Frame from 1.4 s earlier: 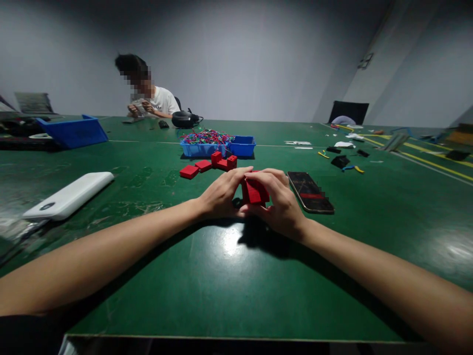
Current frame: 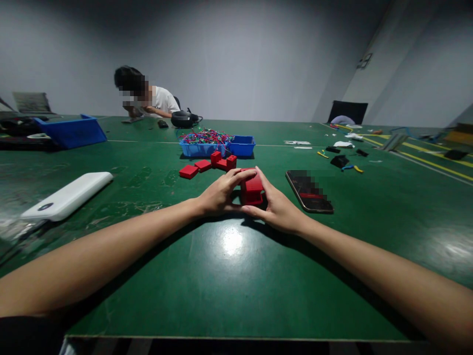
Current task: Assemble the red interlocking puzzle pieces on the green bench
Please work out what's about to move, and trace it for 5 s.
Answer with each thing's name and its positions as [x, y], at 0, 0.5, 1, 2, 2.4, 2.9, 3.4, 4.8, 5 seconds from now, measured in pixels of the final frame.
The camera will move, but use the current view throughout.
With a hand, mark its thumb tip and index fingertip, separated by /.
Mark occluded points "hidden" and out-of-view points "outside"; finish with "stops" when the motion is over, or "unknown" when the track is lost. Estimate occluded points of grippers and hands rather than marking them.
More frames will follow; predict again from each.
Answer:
red cover piece: [253, 191] [254, 194] [253, 196] [252, 203] [251, 203] [252, 202] [254, 201] [251, 189] [252, 192]
left hand: [249, 212]/[257, 172] [249, 212]/[260, 177] [248, 216]/[252, 164] [248, 215]/[251, 169] [249, 214]/[258, 175] [250, 216]/[260, 177] [251, 214]/[261, 175] [247, 212]/[248, 170] [249, 213]/[248, 169]
right hand: [243, 210]/[251, 164] [244, 214]/[252, 165] [243, 214]/[247, 171] [251, 189]/[252, 170] [248, 191]/[250, 172] [249, 189]/[249, 172] [251, 185]/[250, 166] [244, 203]/[252, 168] [244, 208]/[253, 166]

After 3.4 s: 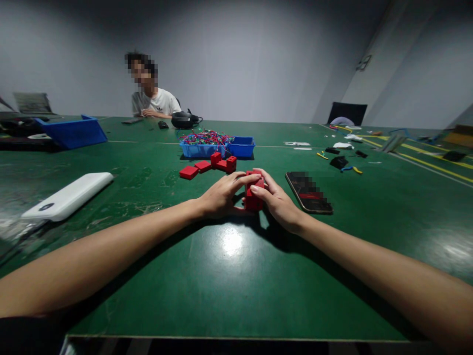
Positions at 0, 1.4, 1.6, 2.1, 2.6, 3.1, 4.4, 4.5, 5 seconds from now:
red cover piece: [253, 202] [250, 191] [252, 193] [253, 201] [252, 202] [251, 203] [253, 193] [253, 194] [258, 180]
left hand: [251, 215]/[260, 177] [247, 213]/[248, 171] [249, 214]/[248, 170] [249, 211]/[251, 171] [255, 181]/[250, 172] [259, 184]/[250, 173] [251, 176]/[255, 173] [252, 179]/[255, 172] [261, 213]/[265, 188]
right hand: [251, 186]/[250, 167] [244, 204]/[252, 169] [244, 209]/[253, 167] [249, 192]/[253, 167] [249, 195]/[252, 168] [249, 196]/[251, 167] [246, 209]/[251, 168] [246, 209]/[252, 168] [249, 201]/[260, 164]

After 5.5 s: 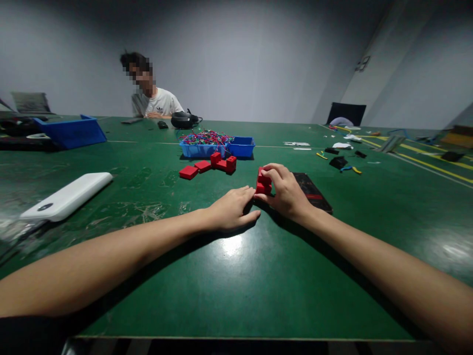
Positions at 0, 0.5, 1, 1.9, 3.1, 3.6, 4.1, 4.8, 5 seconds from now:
red block housing: [264, 182] [277, 170] [279, 161] stops
red cover piece: [264, 177] [277, 166] [281, 157] stops
red block housing: [223, 163] [223, 163] [223, 163] [231, 169] [244, 181] [254, 181] [252, 185] stops
left hand: [262, 214]/[261, 199] [260, 216]/[257, 199] [261, 217]/[257, 201] [240, 191]/[234, 158] [248, 197]/[242, 181] [258, 205]/[254, 195] [249, 188]/[249, 194] [249, 190]/[249, 193] [248, 184]/[247, 195]
right hand: [255, 194]/[258, 176] [279, 174]/[275, 158] [273, 180]/[272, 175] [257, 194]/[254, 191] [258, 193]/[252, 182] [254, 179]/[251, 190] [252, 185]/[249, 191] stops

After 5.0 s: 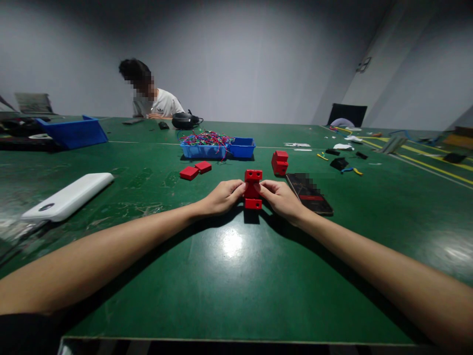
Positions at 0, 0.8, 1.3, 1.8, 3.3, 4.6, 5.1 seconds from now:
red block housing: [253, 189] [253, 190] [253, 190] [255, 191] [251, 195] [246, 182] [249, 178]
left hand: [249, 186]/[247, 196] [250, 185]/[246, 198] [249, 186]/[246, 198] [249, 188]/[243, 199] [253, 191]/[251, 186] [248, 179]/[242, 178] [248, 180]/[243, 177]
right hand: [253, 186]/[251, 193] [254, 187]/[249, 193] [253, 187]/[250, 194] [256, 188]/[250, 194] [256, 183]/[252, 197] [252, 192]/[256, 178] [253, 188]/[253, 181]

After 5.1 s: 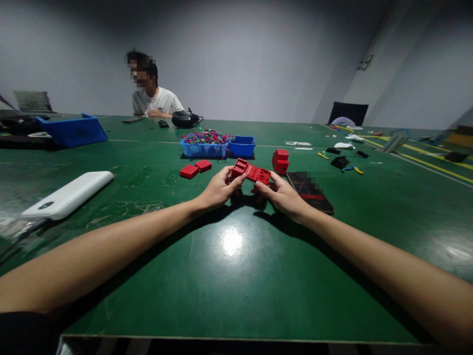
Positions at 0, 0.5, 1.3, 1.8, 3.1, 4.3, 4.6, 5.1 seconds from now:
red block housing: [251, 174] [249, 175] [255, 184] [249, 177] [255, 179] [246, 184] stops
left hand: [249, 176]/[244, 173] [246, 178]/[239, 168] [251, 190]/[247, 176] [247, 178]/[243, 166] [252, 192]/[252, 179] [242, 189]/[242, 163] [243, 190]/[246, 164] [234, 182]/[240, 158]
right hand: [255, 184]/[254, 177] [252, 199]/[251, 185] [251, 201]/[249, 185] [257, 181]/[256, 177] [258, 181]/[258, 178] [249, 201]/[246, 189] [247, 205]/[247, 196] [250, 193]/[249, 193]

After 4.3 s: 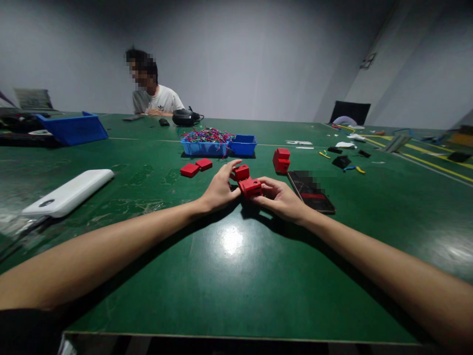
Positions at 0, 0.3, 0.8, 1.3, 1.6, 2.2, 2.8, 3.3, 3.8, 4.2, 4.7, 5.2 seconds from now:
flat red cover piece: [204, 165] [204, 165] [204, 165] [214, 166] [232, 181] [246, 180] [260, 178] [267, 177] [266, 178] [268, 178] [265, 175] [264, 174]
flat red cover piece: [190, 171] [190, 171] [190, 171] [197, 168] [220, 182] [235, 183] stops
left hand: [243, 188]/[243, 162] [244, 189]/[247, 163] [235, 181]/[242, 156] [223, 176]/[218, 166] [232, 191]/[240, 164] [247, 208]/[250, 166] [245, 208]/[246, 165] stops
right hand: [251, 200]/[247, 189] [249, 205]/[248, 195] [252, 193]/[250, 192] [252, 192]/[251, 193] [251, 193]/[250, 193] [253, 191]/[252, 193] [263, 179]/[266, 173] [273, 167]/[268, 177] [264, 186]/[269, 176] [265, 187]/[266, 178] [261, 178]/[266, 176] [262, 176]/[264, 179]

